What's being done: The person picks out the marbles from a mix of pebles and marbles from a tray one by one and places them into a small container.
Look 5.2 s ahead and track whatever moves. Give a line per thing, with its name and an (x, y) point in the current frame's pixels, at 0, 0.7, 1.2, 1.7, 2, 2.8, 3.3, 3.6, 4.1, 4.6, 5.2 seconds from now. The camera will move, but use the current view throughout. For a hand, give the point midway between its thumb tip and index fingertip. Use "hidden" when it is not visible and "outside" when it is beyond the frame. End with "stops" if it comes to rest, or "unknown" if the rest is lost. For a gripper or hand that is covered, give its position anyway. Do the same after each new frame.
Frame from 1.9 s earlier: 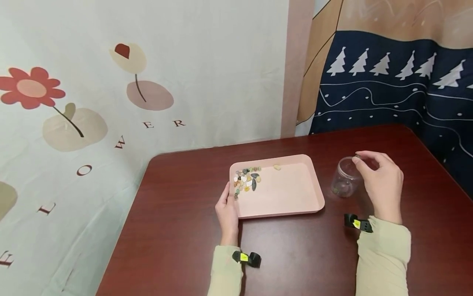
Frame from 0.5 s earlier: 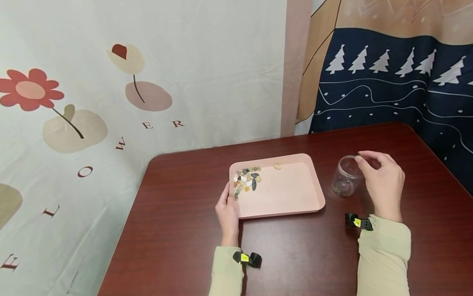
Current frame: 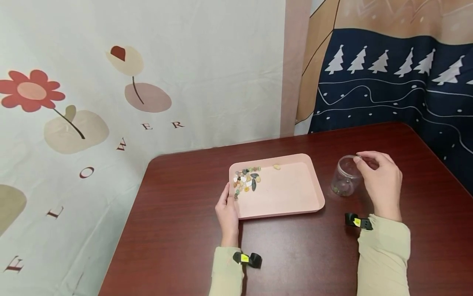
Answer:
right hand: (354, 154) (351, 156) (351, 157) (351, 156) (355, 153) (356, 150) (338, 150) (324, 152) (313, 155) (307, 157) (288, 160)

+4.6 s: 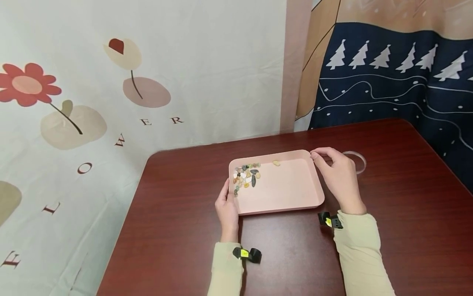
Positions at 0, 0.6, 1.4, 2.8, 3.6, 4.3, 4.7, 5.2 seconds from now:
right hand: (308, 153) (288, 156) (266, 157) (250, 160) (252, 164) (252, 166) (252, 168) (253, 161)

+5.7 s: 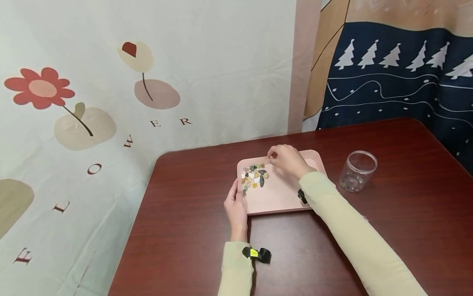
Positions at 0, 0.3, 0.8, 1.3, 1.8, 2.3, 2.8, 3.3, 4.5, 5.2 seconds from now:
greenish glass marble: (270, 159) (270, 159) (274, 160) (280, 161) (285, 165) (296, 164) (304, 163) (317, 157) (343, 149) (358, 148)
right hand: (263, 159) (263, 160) (266, 160) (273, 163) (279, 167) (289, 164) (298, 163) (311, 157) (339, 149) (354, 147)

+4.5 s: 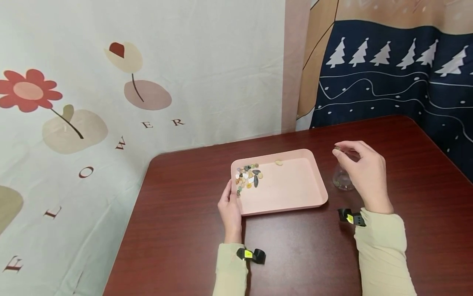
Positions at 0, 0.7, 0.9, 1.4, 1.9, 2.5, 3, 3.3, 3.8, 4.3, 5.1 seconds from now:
greenish glass marble: (335, 147) (349, 147) (354, 145) (355, 147) (355, 149) (355, 150) (355, 150) hidden hidden hidden hidden
right hand: (331, 147) (346, 145) (350, 144) (352, 146) (351, 149) (351, 150) (351, 150) (351, 150) (351, 150) (352, 149) (346, 144)

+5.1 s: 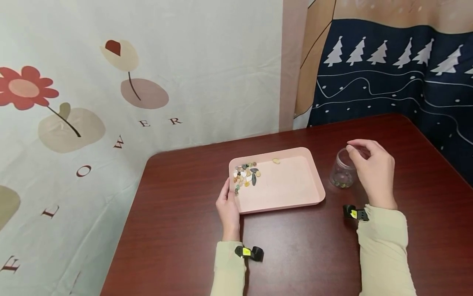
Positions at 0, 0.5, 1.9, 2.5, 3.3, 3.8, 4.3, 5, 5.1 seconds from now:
right hand: (344, 143) (313, 146) (268, 147) (257, 154) (246, 162) (245, 164) stops

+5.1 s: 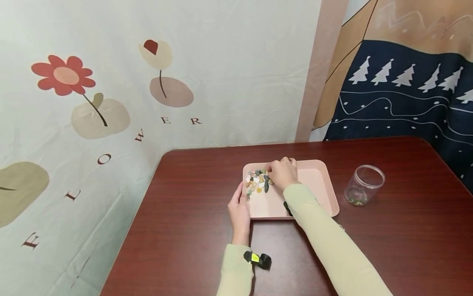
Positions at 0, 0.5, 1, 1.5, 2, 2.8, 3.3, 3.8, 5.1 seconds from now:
small glass marble: (268, 171) (270, 171) (271, 170) (272, 165) (273, 162) (283, 165) (291, 167) (300, 170) (343, 164)
right hand: (262, 173) (265, 175) (264, 173) (264, 166) (264, 162) (276, 166) (283, 169) (293, 170) (338, 163)

